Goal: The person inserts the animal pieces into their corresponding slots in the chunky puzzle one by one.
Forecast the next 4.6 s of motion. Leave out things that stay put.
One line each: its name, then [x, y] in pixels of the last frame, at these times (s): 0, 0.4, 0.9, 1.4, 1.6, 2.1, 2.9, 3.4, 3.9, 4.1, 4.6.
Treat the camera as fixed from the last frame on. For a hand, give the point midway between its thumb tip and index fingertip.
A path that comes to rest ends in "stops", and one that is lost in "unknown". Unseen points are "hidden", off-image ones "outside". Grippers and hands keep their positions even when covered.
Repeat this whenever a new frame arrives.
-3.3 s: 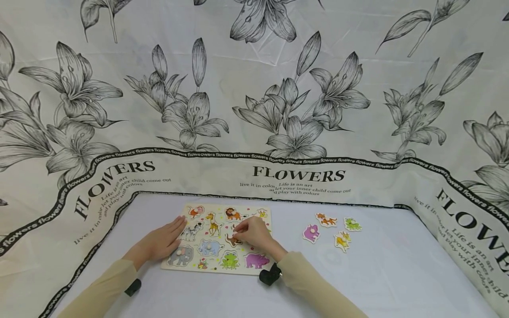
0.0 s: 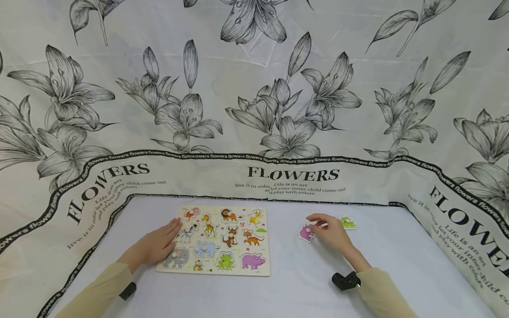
green frog puzzle piece: [348, 223] [348, 223] [348, 223] [346, 221] [345, 221] [346, 222] [346, 223] [348, 225] [341, 225] [336, 225] [320, 225]
right hand: [317, 222] [335, 222] [351, 219] [355, 219] [354, 219] [353, 220] [354, 220] [356, 221] [349, 222] [344, 222] [328, 221]

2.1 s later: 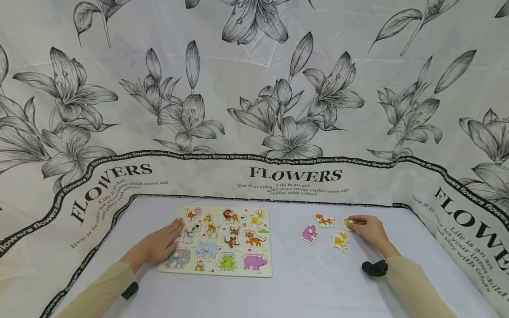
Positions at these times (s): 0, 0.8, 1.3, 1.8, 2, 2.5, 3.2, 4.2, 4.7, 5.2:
green frog puzzle piece: [348, 223] [349, 224] [351, 226] [344, 226] [339, 226] [322, 226] [301, 228] [262, 242] [245, 250] [233, 258]
right hand: [356, 221] [357, 221] [359, 223] [352, 223] [347, 223] [331, 222] [311, 225] [271, 238] [254, 245] [241, 253]

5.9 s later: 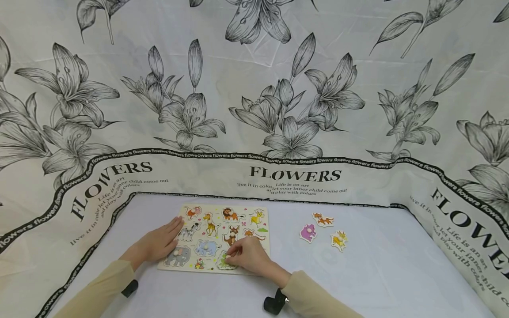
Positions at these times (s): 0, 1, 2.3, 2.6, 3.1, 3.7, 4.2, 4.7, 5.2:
right hand: [234, 257] [233, 257] [245, 265] [258, 260] [281, 253] [312, 247] [334, 241] [342, 236] [346, 237]

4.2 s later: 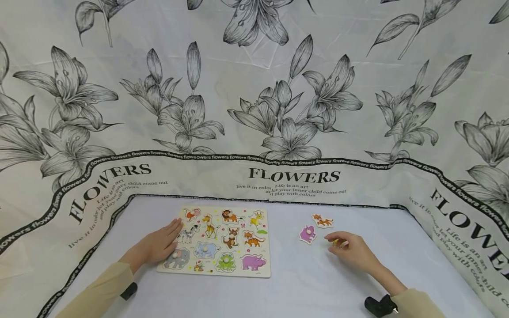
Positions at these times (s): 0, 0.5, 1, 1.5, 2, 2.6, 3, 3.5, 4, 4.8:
yellow animal puzzle piece: [337, 242] [337, 242] [337, 241] [337, 242] [338, 242] [337, 240] [330, 236] [313, 230] [293, 225] [265, 224]
right hand: [333, 242] [342, 237] [346, 238] [345, 240] [346, 240] [345, 237] [338, 233] [322, 228] [302, 223] [276, 222]

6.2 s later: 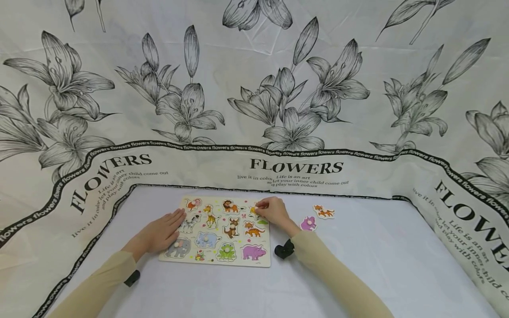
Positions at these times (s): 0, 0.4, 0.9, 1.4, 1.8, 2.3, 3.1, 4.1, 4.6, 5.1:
right hand: [263, 208] [264, 208] [264, 208] [265, 209] [267, 211] [271, 217] [305, 214] [333, 210] stops

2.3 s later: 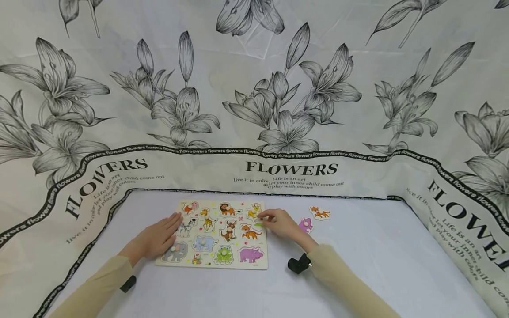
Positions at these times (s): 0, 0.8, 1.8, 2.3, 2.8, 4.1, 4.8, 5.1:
orange fox puzzle piece: [320, 213] [320, 213] [318, 213] [318, 212] [318, 213] [316, 211] [308, 213] [301, 214]
right hand: [268, 219] [301, 215] [329, 211] [328, 210] [326, 212] [325, 210] [317, 211] [310, 213]

